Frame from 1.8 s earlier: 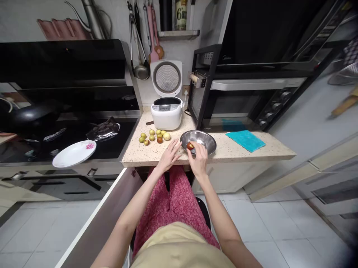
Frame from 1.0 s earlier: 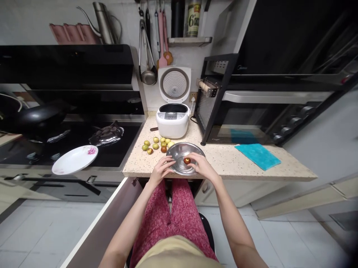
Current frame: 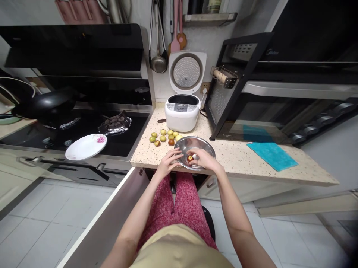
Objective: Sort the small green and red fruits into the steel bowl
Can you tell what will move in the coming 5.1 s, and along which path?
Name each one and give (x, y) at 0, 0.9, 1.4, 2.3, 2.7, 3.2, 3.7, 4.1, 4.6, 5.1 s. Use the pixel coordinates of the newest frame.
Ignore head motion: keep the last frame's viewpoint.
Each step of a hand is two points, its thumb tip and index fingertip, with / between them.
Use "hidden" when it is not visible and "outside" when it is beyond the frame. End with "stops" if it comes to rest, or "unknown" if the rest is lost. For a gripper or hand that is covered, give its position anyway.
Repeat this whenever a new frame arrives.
large pale yellow-green fruit: (178, 138) (178, 135) (178, 133) (195, 151) (191, 150) stops
small mottled red-yellow fruit: (157, 143) (157, 143) (157, 143) (157, 143) (157, 143) (157, 143) (158, 143) (158, 143) (183, 146) (186, 153)
left hand: (181, 165)/(184, 156) (176, 155)/(175, 144) (173, 152)/(172, 142) (180, 161)/(182, 155) (179, 161)/(181, 155) (163, 149)/(165, 145) (159, 146)/(162, 144) (158, 145)/(161, 142) (183, 148)/(187, 145) (181, 155)/(185, 153)
right hand: (191, 162)/(186, 155) (175, 139)/(180, 135) (178, 137)/(179, 131) (196, 155)/(193, 149) (196, 153)/(191, 147) (193, 171)/(190, 163) (195, 171)/(192, 166) stops

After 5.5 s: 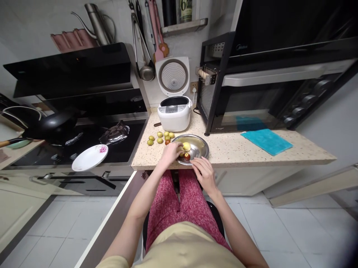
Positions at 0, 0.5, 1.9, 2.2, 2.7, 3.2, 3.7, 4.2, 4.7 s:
glossy red-brown fruit: (167, 142) (168, 143) (191, 150) (196, 150) (193, 150) stops
small green fruit: (150, 142) (150, 142) (150, 142) (150, 142) (150, 142) (150, 142) (156, 143) (178, 145) (180, 146)
left hand: (181, 151)/(184, 147) (169, 147)/(172, 140) (185, 161)/(185, 152) (168, 159)/(170, 153) (154, 149)/(149, 140) (151, 144)/(151, 141) (158, 145)/(156, 141) (178, 149)/(181, 144) (178, 149)/(184, 145)
right hand: (194, 166)/(189, 162) (193, 166)/(188, 162) (193, 156)/(190, 148) (198, 153)/(195, 150) (197, 151)/(193, 149) (196, 159)/(192, 155) (199, 162)/(193, 159) (202, 163)/(195, 160) (192, 166)/(191, 161)

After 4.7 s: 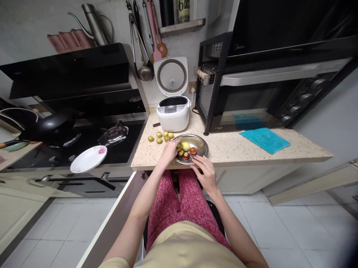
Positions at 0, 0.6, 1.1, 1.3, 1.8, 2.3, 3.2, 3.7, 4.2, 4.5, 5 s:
steel bowl: (190, 149) (190, 149) (189, 148) (188, 149) (188, 149) (178, 152) stops
small green fruit: (180, 146) (179, 148) (171, 151) stops
small green fruit: (159, 141) (159, 141) (160, 140) (159, 139) (161, 141) (177, 148) (185, 153) stops
small green fruit: (151, 138) (151, 138) (151, 138) (151, 138) (151, 138) (151, 138) (151, 138) (151, 138) (150, 138) (151, 140) (163, 148)
left hand: (177, 149)/(183, 145) (179, 146)/(182, 140) (162, 144)/(163, 138) (161, 142)/(163, 140) (162, 143)/(164, 139) (178, 147)/(182, 143) (184, 153)/(190, 149) (161, 140)/(162, 132) (154, 141)/(157, 141) (153, 144)/(157, 143) (164, 153)/(170, 147)
right hand: (192, 165)/(191, 161) (193, 165)/(190, 160) (193, 164)/(190, 160) (193, 164)/(190, 160) (194, 164)/(190, 161) (183, 168)/(179, 165) stops

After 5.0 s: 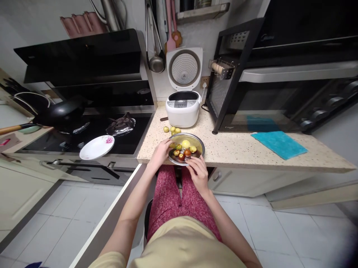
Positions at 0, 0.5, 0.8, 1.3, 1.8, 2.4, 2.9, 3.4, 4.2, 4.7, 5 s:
steel bowl: (185, 149) (185, 149) (185, 150) (185, 149) (185, 149) (185, 149) (186, 149) (185, 149) (181, 149) (175, 152) (174, 152)
small green fruit: (166, 129) (166, 129) (166, 129) (167, 129) (167, 131) (165, 136) (178, 142) (179, 141) (166, 152) stops
left hand: (171, 148)/(177, 142) (172, 150)/(178, 145) (169, 138)/(173, 131) (168, 133)/(168, 125) (167, 133)/(170, 131) (168, 138)/(169, 134) (178, 144)/(182, 141) (178, 144)/(180, 139) (176, 165)/(183, 160) (168, 167)/(175, 162) (168, 168)/(173, 162)
right hand: (188, 166)/(184, 162) (188, 166)/(184, 162) (188, 166)/(185, 162) (189, 166)/(185, 162) (188, 166)/(184, 161) (189, 165)/(184, 161) (189, 166)/(184, 162) (189, 165)/(185, 161) (198, 138)/(193, 136) (182, 134)/(176, 129) (181, 134)/(175, 131)

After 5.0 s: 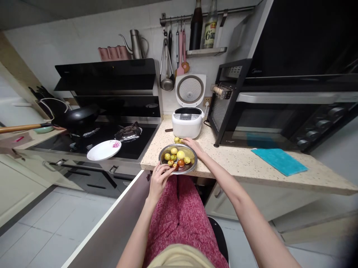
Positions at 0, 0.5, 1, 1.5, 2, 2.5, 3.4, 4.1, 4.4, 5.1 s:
steel bowl: (178, 159) (171, 159) (170, 158) (171, 157) (174, 157) (179, 154) (188, 152) stops
green fruit with red patch: (181, 141) (182, 142) (188, 142) (189, 140) (187, 158) (183, 162) (191, 162) stops
small green fruit: (177, 142) (177, 142) (177, 142) (177, 142) (177, 142) (177, 142) (177, 142) (176, 140) (175, 135) (180, 144)
left hand: (170, 173)/(176, 167) (163, 173)/(168, 167) (164, 173)/(168, 166) (165, 172)/(169, 168) (168, 171)/(172, 168) (175, 168)/(179, 164) (174, 142)/(177, 140) (178, 143)/(181, 141) (175, 136)/(176, 132) (180, 145)/(182, 141)
right hand: (185, 144)/(179, 141) (184, 146)/(180, 140) (189, 144)/(184, 141) (190, 143)/(185, 139) (185, 160)/(183, 155) (181, 163)/(179, 159) (185, 145)/(181, 145) stops

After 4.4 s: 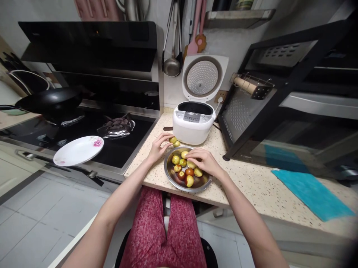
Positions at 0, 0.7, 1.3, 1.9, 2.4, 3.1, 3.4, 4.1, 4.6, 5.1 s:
small green fruit: (173, 140) (179, 154) stops
small yellow-green fruit: (177, 144) (177, 144) (177, 144) (174, 143) (174, 138) (176, 160) (176, 161) (176, 174) stops
left hand: (172, 143)/(175, 137) (178, 157)/(182, 150) (174, 148)/(179, 143) (174, 147)/(179, 144) (174, 142)/(174, 136) (175, 164)/(180, 157) (174, 167)/(180, 159) (175, 167)/(181, 162) (177, 164)/(183, 160) (177, 155)/(181, 148)
right hand: (187, 159)/(183, 159) (188, 159)/(182, 157) (188, 158)/(183, 156) (189, 156)/(184, 155) (189, 155)/(184, 155) (189, 155)/(184, 155) (189, 155)/(184, 155) (189, 156)/(184, 155) (189, 155)/(185, 155) (193, 150)/(189, 150)

